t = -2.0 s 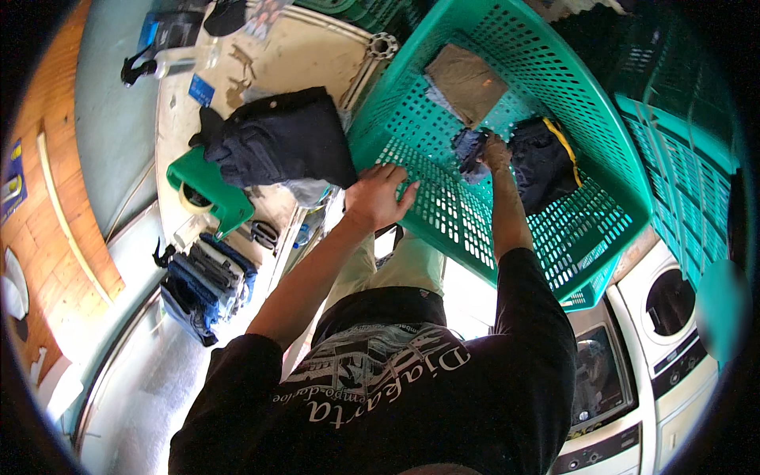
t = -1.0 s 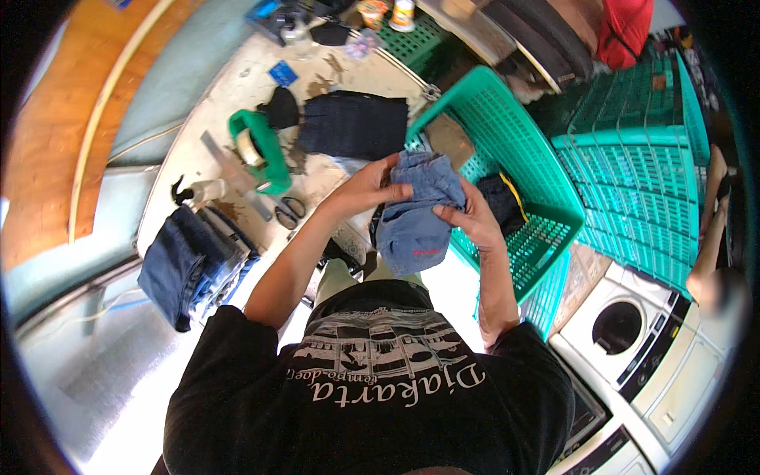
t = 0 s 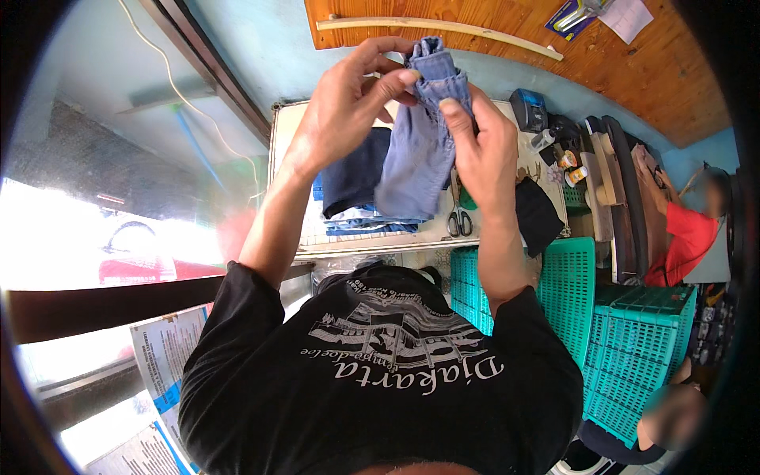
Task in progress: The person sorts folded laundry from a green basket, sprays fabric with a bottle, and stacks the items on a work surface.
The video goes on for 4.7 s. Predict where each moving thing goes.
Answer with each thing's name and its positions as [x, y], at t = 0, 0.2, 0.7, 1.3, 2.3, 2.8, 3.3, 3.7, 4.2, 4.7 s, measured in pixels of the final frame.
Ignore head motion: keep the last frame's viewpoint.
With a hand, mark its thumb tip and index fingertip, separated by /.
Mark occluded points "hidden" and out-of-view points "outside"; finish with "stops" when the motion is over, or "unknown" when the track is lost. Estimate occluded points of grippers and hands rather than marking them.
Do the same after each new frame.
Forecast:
blue denim shorts: [423, 137] [409, 132] [412, 137] [409, 134] [422, 78] [432, 124] [372, 106] [361, 106] [341, 122] [361, 139]
left hand: [418, 80]/[410, 52] [412, 99]/[395, 54] [412, 101]/[399, 80] [377, 87]/[369, 82] [345, 62]/[346, 22] [431, 95]/[418, 66] [395, 51]/[390, 47] [354, 54]/[349, 55] [307, 49]/[299, 53] [304, 89]/[301, 84]
right hand: [437, 102]/[444, 84] [437, 88]/[421, 89] [449, 91]/[456, 78] [475, 92]/[475, 77] [500, 52]/[496, 34] [465, 43]/[463, 23] [394, 141]/[370, 151] [389, 129]/[396, 104] [402, 126]/[387, 119] [421, 127]/[421, 103]

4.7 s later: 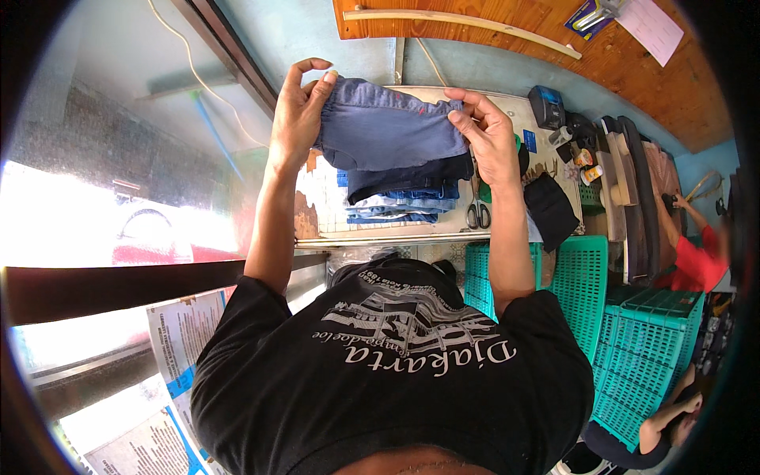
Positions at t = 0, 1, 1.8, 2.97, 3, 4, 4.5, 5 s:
blue denim shorts: [389, 125] [417, 140] [397, 150] [435, 191] [435, 193] [398, 160] [426, 158] [429, 157]
left hand: [334, 74]/[331, 70] [372, 93]/[351, 83] [359, 148]/[338, 134] [437, 212]/[420, 157] [433, 217]/[419, 165] [383, 122]/[380, 111] [434, 107]/[421, 109] [427, 111]/[413, 114]
right hand: [448, 116]/[448, 93] [482, 107]/[478, 109] [402, 190]/[401, 175] [451, 208]/[453, 173] [447, 212]/[451, 177] [434, 196]/[436, 189] [454, 188]/[464, 186] [457, 193]/[461, 200]

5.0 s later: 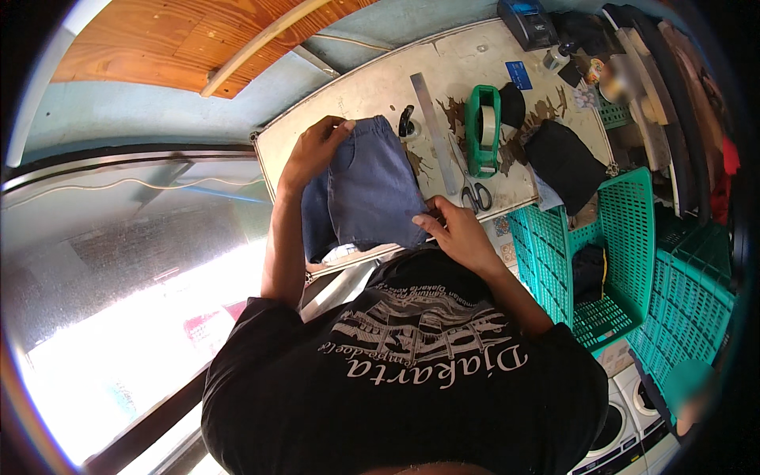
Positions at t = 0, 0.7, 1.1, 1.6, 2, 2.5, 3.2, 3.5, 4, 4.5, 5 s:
blue denim shorts: [374, 184] [376, 191] [378, 184] [390, 192] [390, 194] [389, 197] [380, 191] [379, 185] [375, 193] stops
clear spray bottle with black trigger: [408, 123] [408, 123] [408, 123] [408, 123] [408, 123] [406, 125] [475, 240] [424, 236] [472, 243] [410, 263] [441, 149]
left hand: [352, 128]/[345, 130] [361, 141]/[349, 138] [369, 134]/[355, 111] [396, 159]/[384, 122] [397, 161]/[383, 119] [400, 184]/[386, 141] [366, 131]/[366, 124] [359, 121]/[363, 114] [401, 166]/[386, 123] [320, 146]/[308, 116] [257, 232]/[263, 215]
right hand: [415, 220]/[430, 214] [419, 224]/[439, 225] [424, 238]/[443, 229] [422, 222]/[436, 219] [441, 160]/[448, 147] [401, 140]/[405, 93] [454, 165]/[455, 181] [392, 168]/[415, 171] [435, 179]/[458, 189] [395, 227]/[413, 203] [414, 84]/[424, 88]

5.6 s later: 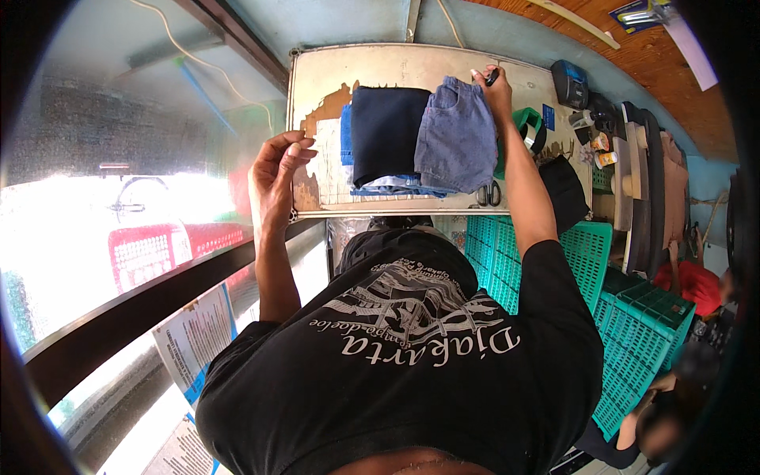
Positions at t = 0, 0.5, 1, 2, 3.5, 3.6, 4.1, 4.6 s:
folded brown shorts: [545, 246] [545, 246] [545, 246] [545, 246] [535, 274] [524, 276] stops
light gray elastic-waist pants: hidden hidden hidden [544, 238] [544, 238] [544, 238] [547, 237] [571, 262]
left hand: [297, 145]/[301, 135] [321, 131]/[327, 128] [495, 248]/[492, 242] [537, 267]/[529, 256] [538, 259]/[531, 252] stops
right hand: [471, 72]/[489, 68] [498, 102]/[515, 89] [491, 251]/[494, 247] [522, 293]/[519, 290] [518, 287]/[517, 284] [509, 291]/[510, 291] [524, 242]/[520, 247] [546, 266]/[547, 264]

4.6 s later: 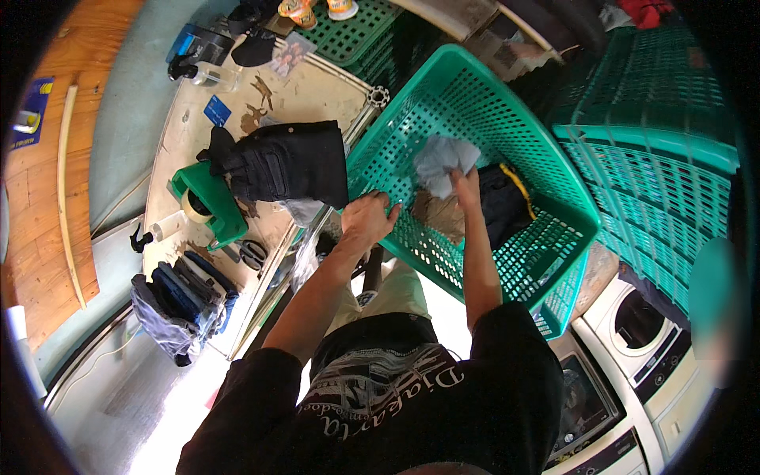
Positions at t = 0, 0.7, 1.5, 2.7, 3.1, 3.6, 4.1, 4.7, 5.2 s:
light gray elastic-waist pants: [443, 163] [267, 399] [157, 434] [121, 380] [114, 393] [140, 402] [132, 401] [138, 373] [127, 391]
left hand: [399, 207]/[385, 208] [244, 276]/[304, 259] [201, 370]/[192, 344] [141, 351]/[137, 327] [147, 350]/[141, 331] [172, 366]/[168, 338] [153, 366]/[150, 342] [149, 341]/[156, 323] [139, 350]/[147, 327]
right hand: [456, 167]/[462, 157] [350, 310]/[347, 269] [233, 380]/[235, 339] [200, 322]/[186, 310] [189, 332]/[180, 327] [186, 327]/[181, 301] [151, 336]/[145, 315] [149, 306]/[140, 287] [169, 362]/[132, 341]

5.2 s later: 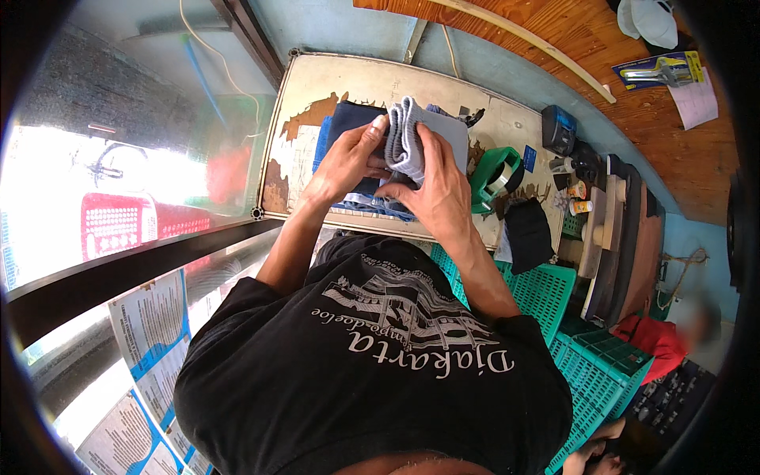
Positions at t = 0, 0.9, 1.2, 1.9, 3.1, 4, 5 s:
light gray elastic-waist pants: [425, 142] [464, 159] [438, 158] [417, 154] [363, 146] [364, 148] [344, 101]
left hand: [378, 117]/[394, 125] [408, 147]/[388, 131] [390, 147]/[378, 137] [398, 140]/[377, 138] [330, 127]/[325, 124] [341, 132]/[334, 127] [299, 118]/[294, 96]
right hand: [384, 183]/[425, 124] [526, 153]/[535, 152] [471, 161]/[499, 147] [432, 167]/[450, 148] [386, 170]/[415, 155] [398, 180]/[413, 184] [399, 120]/[393, 106]

